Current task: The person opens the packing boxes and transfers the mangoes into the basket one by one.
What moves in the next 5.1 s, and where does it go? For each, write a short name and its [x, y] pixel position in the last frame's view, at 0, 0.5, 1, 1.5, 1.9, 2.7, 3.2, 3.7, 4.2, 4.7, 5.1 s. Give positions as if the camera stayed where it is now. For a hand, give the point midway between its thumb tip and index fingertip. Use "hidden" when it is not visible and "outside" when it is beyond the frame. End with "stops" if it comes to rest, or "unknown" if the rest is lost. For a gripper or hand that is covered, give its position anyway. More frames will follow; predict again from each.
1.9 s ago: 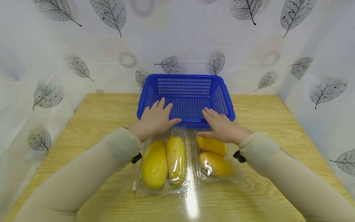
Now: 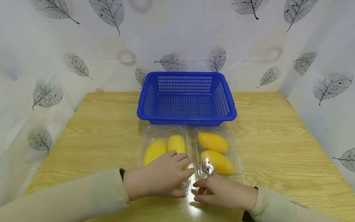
long yellow mango: [177, 150] [177, 150] [177, 150] [177, 150] [177, 150] [177, 150] [177, 150] [176, 158] [173, 156] [170, 154] [170, 153]
left hand: [189, 184] [185, 184] [184, 183] [185, 183] [184, 185] [183, 184] [185, 189] [180, 197] [176, 193] [173, 190] [172, 190]
right hand: [193, 197] [191, 201] [185, 197] [182, 195] [181, 194] [180, 192] [182, 195] [186, 202] [180, 196] [175, 194] [175, 194]

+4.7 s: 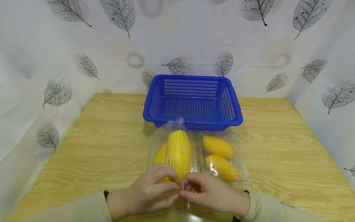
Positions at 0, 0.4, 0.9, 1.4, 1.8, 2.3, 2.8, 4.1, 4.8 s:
plump yellow mango: [161, 157] [160, 157] [160, 156] [160, 156] [160, 156] [159, 157] [158, 168] [158, 168] [165, 172]
left hand: [178, 193] [177, 193] [175, 192] [174, 192] [173, 192] [171, 192] [165, 169] [179, 127] [177, 126]

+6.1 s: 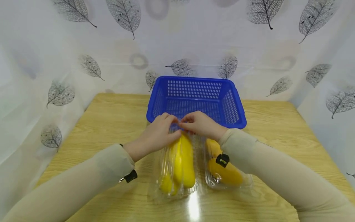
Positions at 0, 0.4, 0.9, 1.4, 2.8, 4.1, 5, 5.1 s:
right hand: [178, 126] [179, 126] [180, 127] [180, 128] [182, 129] stops

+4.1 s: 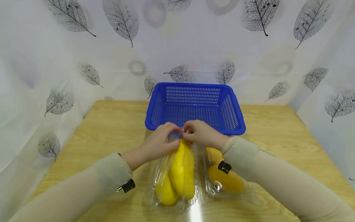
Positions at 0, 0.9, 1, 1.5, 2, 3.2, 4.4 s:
clear plastic clamshell box: [172, 171] [173, 172] [172, 172] [172, 172] [171, 173] [167, 172] [146, 173]
plump yellow mango: [166, 184] [167, 184] [166, 185] [166, 184] [166, 184] [168, 181] [163, 176]
left hand: [180, 137] [179, 138] [179, 138] [179, 138] [180, 138] [160, 131] [110, 134]
right hand: [182, 136] [182, 137] [182, 137] [182, 137] [183, 138] [188, 136] [195, 144]

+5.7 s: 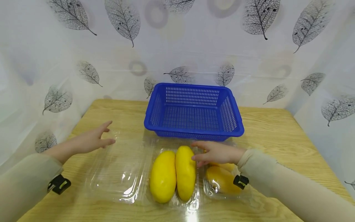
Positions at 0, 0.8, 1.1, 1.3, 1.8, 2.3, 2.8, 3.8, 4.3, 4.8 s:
plump yellow mango: [163, 176] [163, 176] [163, 176] [163, 176] [164, 174] [165, 172] [166, 169] [166, 162] [165, 159] [167, 157]
left hand: [113, 130] [121, 136] [148, 151] [160, 164] [168, 170] [171, 173] [171, 172] [168, 165] [165, 161] [165, 158]
right hand: [191, 151] [191, 153] [193, 157] [194, 166] [194, 179] [194, 179] [194, 181] [194, 180] [194, 182] [196, 177]

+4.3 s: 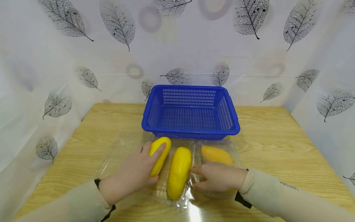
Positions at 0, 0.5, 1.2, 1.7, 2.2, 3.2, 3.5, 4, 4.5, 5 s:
plump yellow mango: [159, 157] [160, 155] [164, 147] [164, 142] [164, 139] [162, 120] [164, 115] [162, 106] [163, 104] [166, 107]
left hand: [161, 160] [161, 157] [163, 149] [163, 144] [163, 140] [161, 116] [163, 110] [163, 100] [165, 99] [168, 103]
right hand: [190, 180] [192, 175] [220, 132] [228, 122] stops

